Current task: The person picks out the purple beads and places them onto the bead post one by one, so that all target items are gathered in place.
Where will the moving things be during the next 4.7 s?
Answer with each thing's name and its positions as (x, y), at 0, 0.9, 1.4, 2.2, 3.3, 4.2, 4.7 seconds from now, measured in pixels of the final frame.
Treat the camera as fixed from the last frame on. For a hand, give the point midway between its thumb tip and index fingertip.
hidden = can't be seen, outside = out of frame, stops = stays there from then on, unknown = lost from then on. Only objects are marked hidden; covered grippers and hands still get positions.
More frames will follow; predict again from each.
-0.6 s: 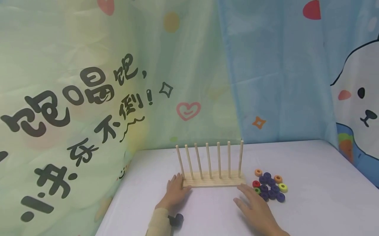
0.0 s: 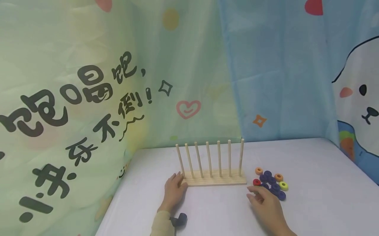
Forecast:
purple bead: (282, 195) (282, 194) (282, 195) (279, 189) (256, 191) (235, 192) (232, 178)
right hand: (251, 190) (283, 188) (283, 191) (281, 186) (258, 189) (239, 190) (234, 177)

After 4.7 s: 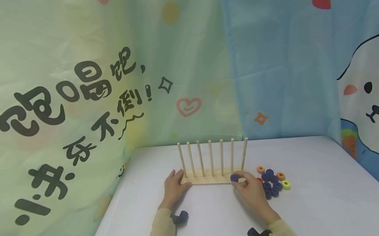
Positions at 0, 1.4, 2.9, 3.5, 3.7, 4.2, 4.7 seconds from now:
purple bead: (235, 178) (212, 159) (191, 146) (184, 142) (183, 142) (181, 142) (180, 141)
right hand: (236, 176) (215, 158) (193, 145) (187, 142) (185, 142) (184, 141) (183, 140)

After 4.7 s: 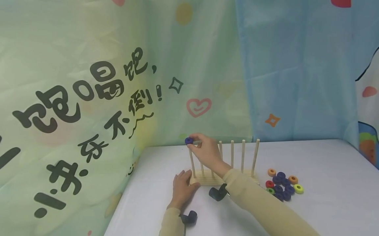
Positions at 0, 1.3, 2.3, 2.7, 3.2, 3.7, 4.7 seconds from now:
purple bead: (189, 141) (191, 156) (194, 176) stops
right hand: (193, 140) (193, 145) (209, 144) (218, 155) (226, 169) (237, 177) (253, 183)

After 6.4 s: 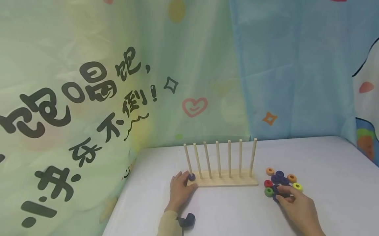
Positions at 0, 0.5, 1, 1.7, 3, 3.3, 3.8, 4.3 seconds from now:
purple bead: (276, 198) (276, 197) (275, 200) (271, 202) (259, 202) (255, 202) (251, 201) (250, 197)
right hand: (280, 191) (279, 192) (278, 194) (271, 199) (261, 199) (257, 199) (252, 198) (252, 194)

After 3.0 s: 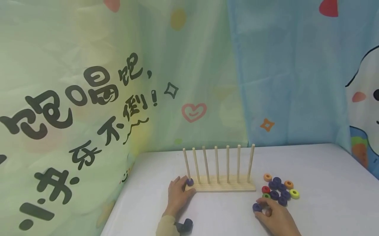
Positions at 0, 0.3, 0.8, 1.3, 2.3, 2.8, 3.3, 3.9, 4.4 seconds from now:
purple bead: (257, 208) (253, 208) (249, 207) (248, 202) (239, 196) (233, 190) (230, 188) (224, 185) (218, 182)
right hand: (258, 205) (254, 205) (250, 203) (249, 199) (241, 193) (235, 188) (233, 186) (227, 183) (221, 180)

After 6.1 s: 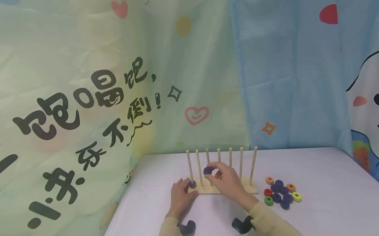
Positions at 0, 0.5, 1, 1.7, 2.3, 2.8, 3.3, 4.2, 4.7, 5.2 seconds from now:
purple bead: (208, 171) (206, 168) (204, 163) (199, 157) (197, 154) (195, 150) (192, 149) (188, 149) (188, 151) (188, 153)
right hand: (210, 169) (209, 166) (207, 162) (203, 157) (201, 153) (199, 149) (196, 148) (192, 148) (191, 150) (191, 152)

